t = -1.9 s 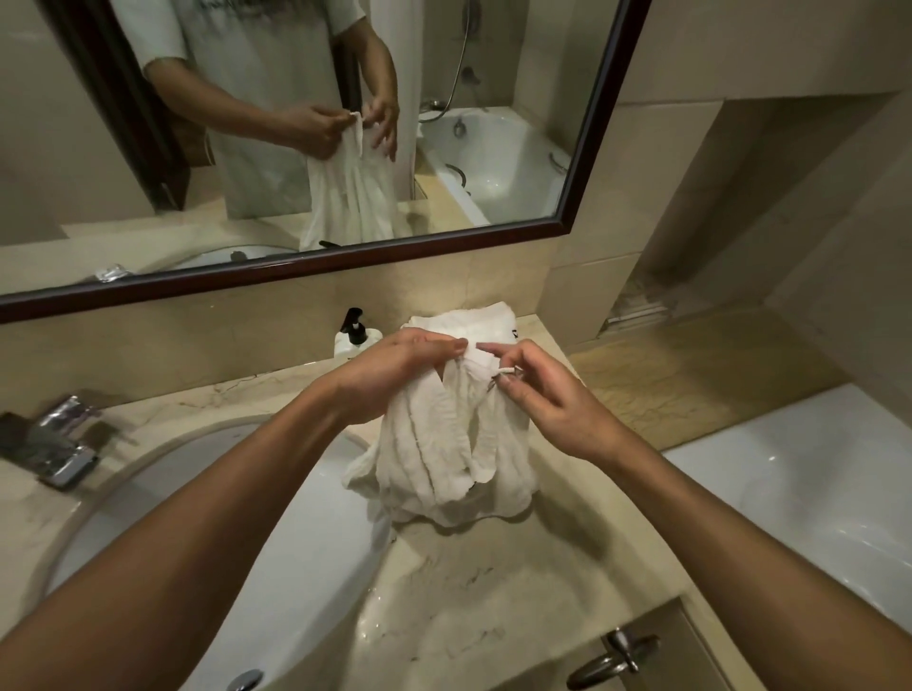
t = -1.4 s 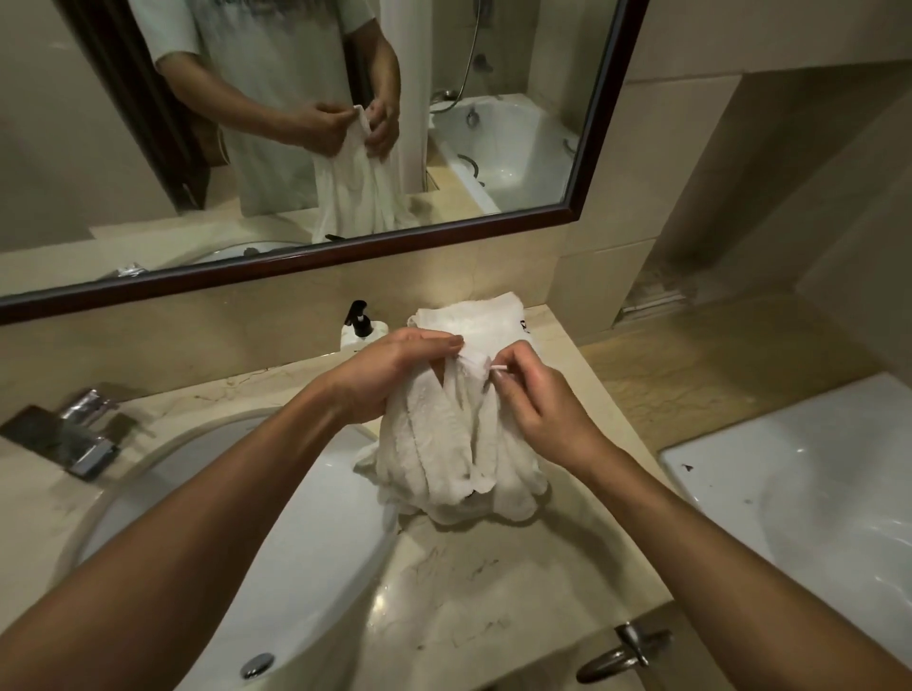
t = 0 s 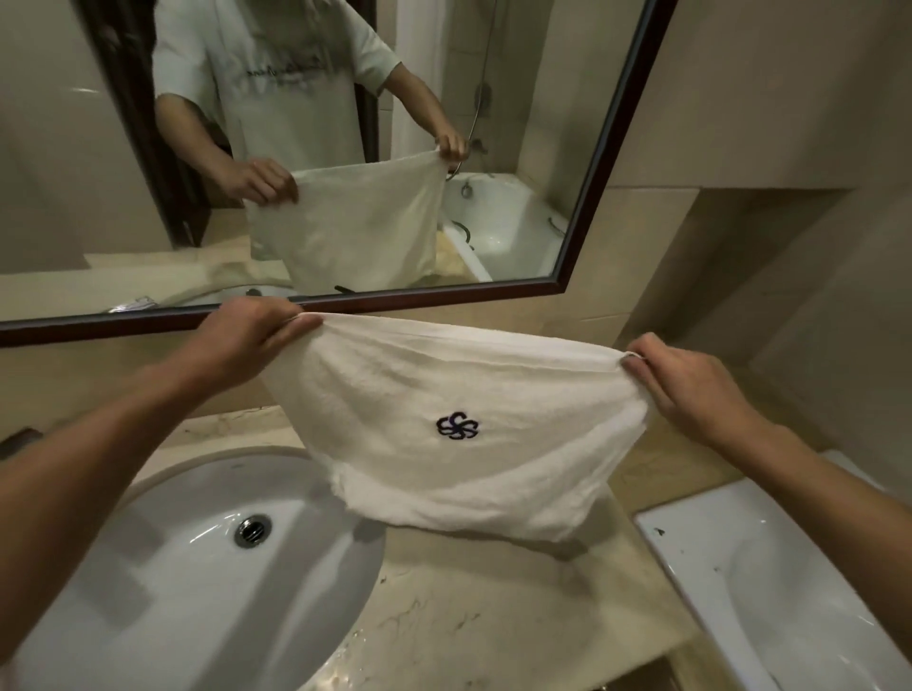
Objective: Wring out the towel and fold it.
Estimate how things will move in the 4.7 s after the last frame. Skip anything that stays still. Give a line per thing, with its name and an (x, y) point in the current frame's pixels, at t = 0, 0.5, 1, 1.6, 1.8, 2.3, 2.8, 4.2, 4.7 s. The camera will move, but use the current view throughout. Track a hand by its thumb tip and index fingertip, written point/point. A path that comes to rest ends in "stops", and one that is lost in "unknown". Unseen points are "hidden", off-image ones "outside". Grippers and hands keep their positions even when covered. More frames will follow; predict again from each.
white towel with dark flower logo: (463, 427) (460, 462) (442, 422) (481, 411) (474, 422) (467, 391) (474, 401) (485, 430) (472, 423)
left hand: (316, 318)/(307, 342) (350, 389)/(311, 389) (321, 308)/(338, 294) (353, 338)/(368, 343) (344, 349)/(358, 336) (389, 328)/(366, 325) (370, 324)/(354, 329) (450, 304)/(452, 311) (342, 281)/(346, 280)
right hand: (621, 358)/(631, 366) (599, 403)/(616, 410) (588, 418)/(561, 385) (651, 329)/(657, 346) (613, 343)/(605, 325) (650, 304)/(649, 314) (654, 305)/(646, 313) (580, 312)/(562, 300) (621, 393)/(619, 397)

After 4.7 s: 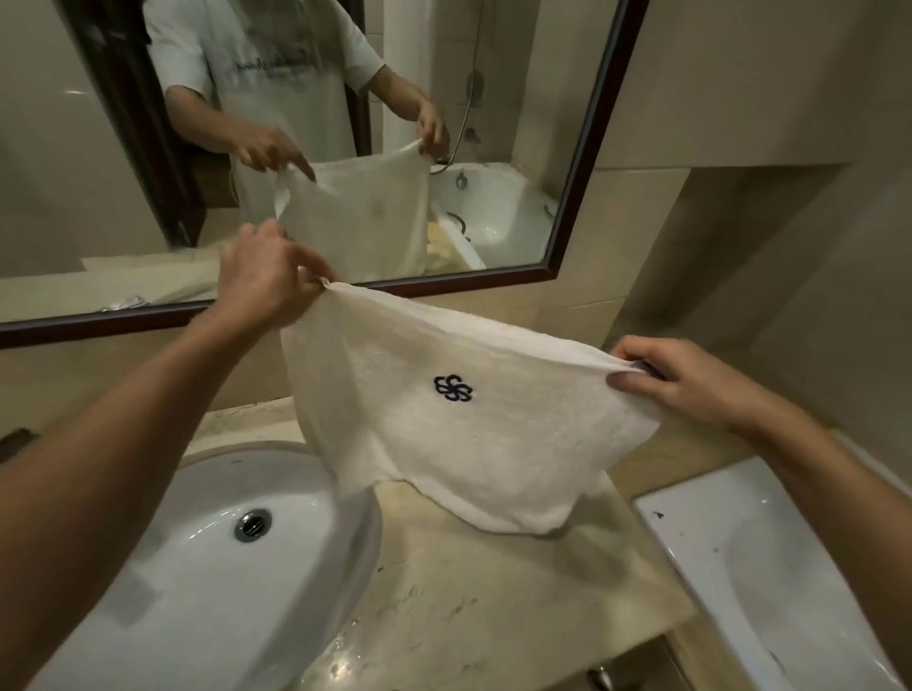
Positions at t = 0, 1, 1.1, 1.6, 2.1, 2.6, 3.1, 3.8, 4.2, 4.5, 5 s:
white towel with dark flower logo: (459, 410) (463, 448) (460, 442) (414, 417) (421, 445) (417, 434) (423, 427) (439, 405) (467, 410) (468, 471) (471, 418)
left hand: (325, 272)/(329, 271) (372, 311)/(379, 235) (378, 318)/(414, 248) (407, 339)/(471, 245) (417, 365)/(475, 272) (380, 379)/(404, 370) (372, 358)/(380, 359) (362, 349)/(389, 351) (397, 332)/(410, 353) (402, 350)/(420, 356) (432, 391)/(426, 361)
right hand: (607, 376)/(605, 380) (518, 376)/(514, 396) (512, 359)/(507, 379) (480, 316)/(461, 316) (456, 351)/(448, 360) (481, 346)/(474, 351) (508, 363)/(464, 317) (525, 341)/(512, 327) (570, 342)/(546, 327) (558, 353)/(537, 341) (538, 341)/(539, 339)

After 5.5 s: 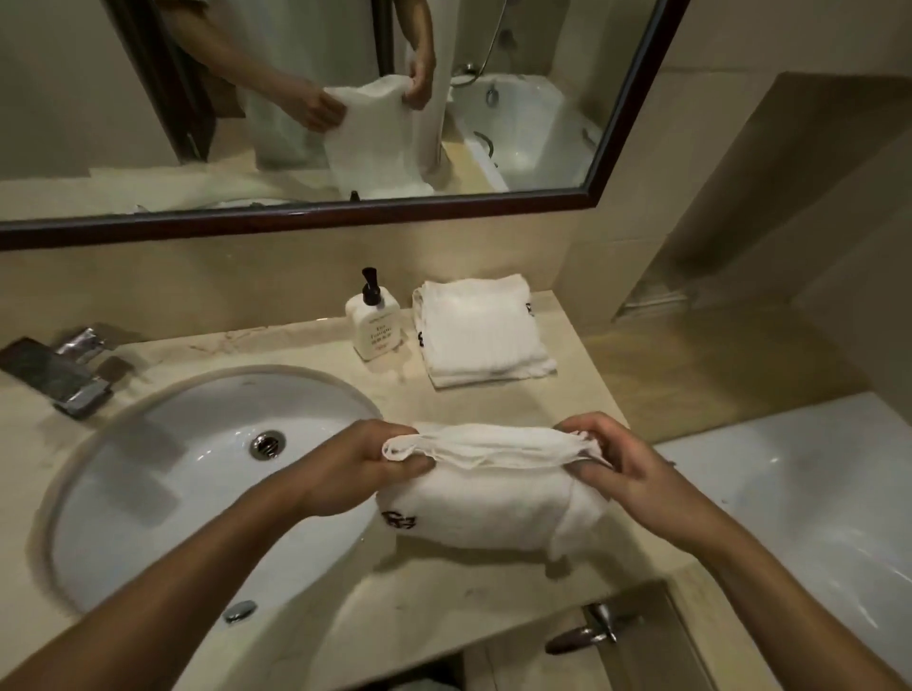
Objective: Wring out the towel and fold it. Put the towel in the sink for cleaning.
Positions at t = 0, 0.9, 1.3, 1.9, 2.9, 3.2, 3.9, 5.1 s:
white towel with dark flower logo: (489, 489) (472, 509) (471, 503) (479, 438) (484, 332) (493, 328) stops
left hand: (434, 455)/(425, 468) (423, 454)/(407, 460) (422, 487)/(400, 485) (440, 405)/(445, 399) (435, 307)/(413, 293) (440, 358)/(427, 352) outside outside
right hand: (565, 464)/(553, 439) (534, 486)/(545, 471) (527, 515)/(538, 526) (533, 404)/(531, 396) (518, 295)/(536, 293) (476, 359)/(493, 342) (77, 514)/(66, 523) outside

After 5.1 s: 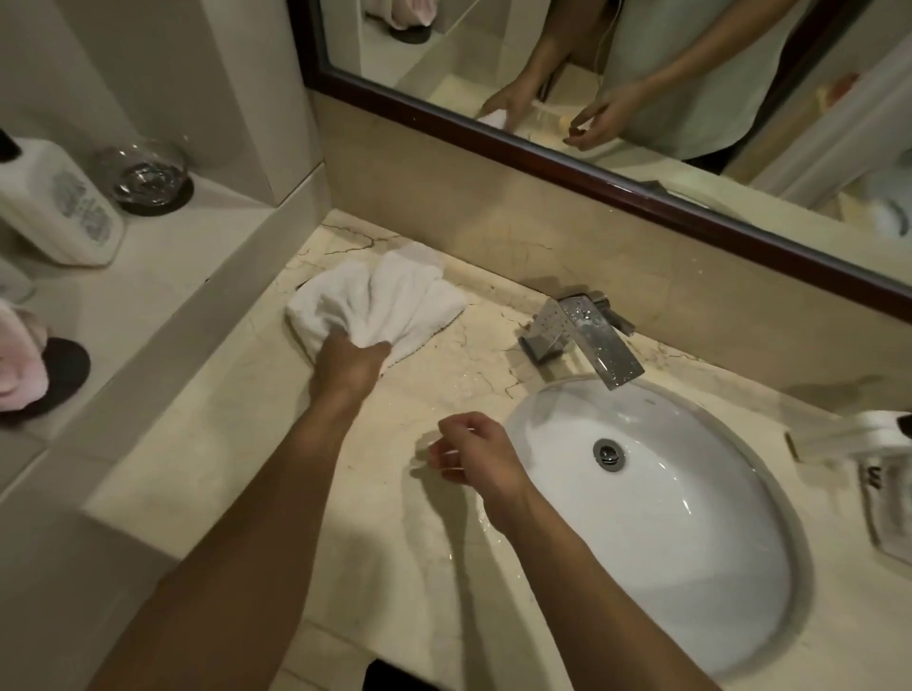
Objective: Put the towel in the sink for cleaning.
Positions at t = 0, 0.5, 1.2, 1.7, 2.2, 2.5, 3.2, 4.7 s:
crumpled white towel: (375, 302) (489, 418) (818, 627) (816, 623) (855, 604) outside outside outside
left hand: (394, 338)/(361, 341) (561, 448)/(581, 461) (739, 591)/(731, 592) (645, 551)/(674, 553) (731, 528)/(723, 523) (792, 447)/(764, 436) (883, 454)/(864, 467) outside
right hand: (443, 423)/(438, 428) (544, 472)/(527, 454) (769, 564)/(739, 551) (870, 603)/(827, 565) (870, 570)/(861, 568) outside/(895, 539) outside outside

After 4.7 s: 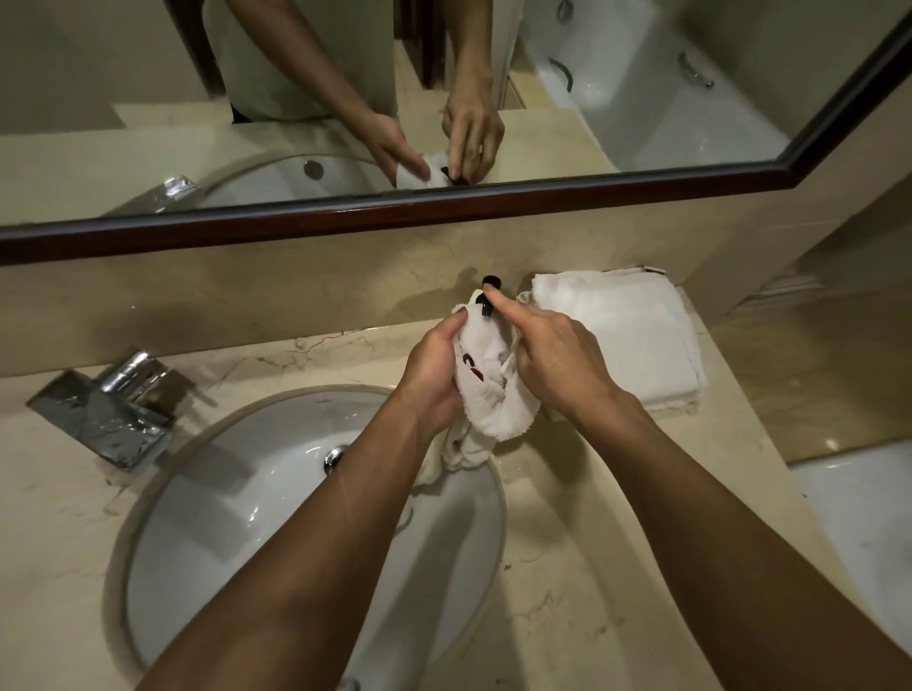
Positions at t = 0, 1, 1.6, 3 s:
crumpled white towel: (484, 382) (367, 564) (229, 565) (232, 507)
left hand: (468, 315)/(500, 320) (304, 497)/(328, 510) (195, 529)/(241, 554) (195, 499)/(232, 492)
right hand: (528, 329)/(485, 270) (389, 518)/(343, 541) (218, 482)/(249, 495) (218, 437)/(216, 464)

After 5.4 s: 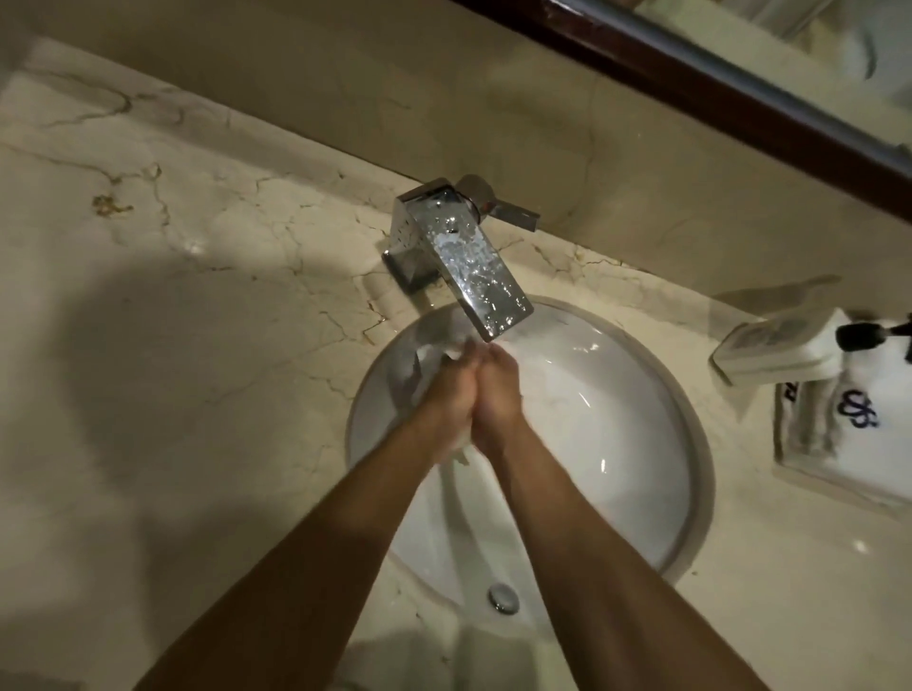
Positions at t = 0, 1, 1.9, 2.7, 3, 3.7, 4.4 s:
crumpled white towel: (449, 399) (463, 465) (503, 439) (495, 407) (438, 428) (459, 412) (478, 446)
left hand: (468, 348)/(475, 362) (424, 432)/(457, 432) (481, 445)/(472, 461) (449, 412)/(446, 428) (431, 341)/(451, 359) (451, 332)/(463, 356) (415, 451)/(448, 444)
right hand: (475, 357)/(458, 360) (480, 424)/(433, 442) (539, 411)/(539, 389) (558, 338)/(523, 364) (430, 379)/(434, 381) (465, 342)/(441, 352) (545, 428)/(504, 415)

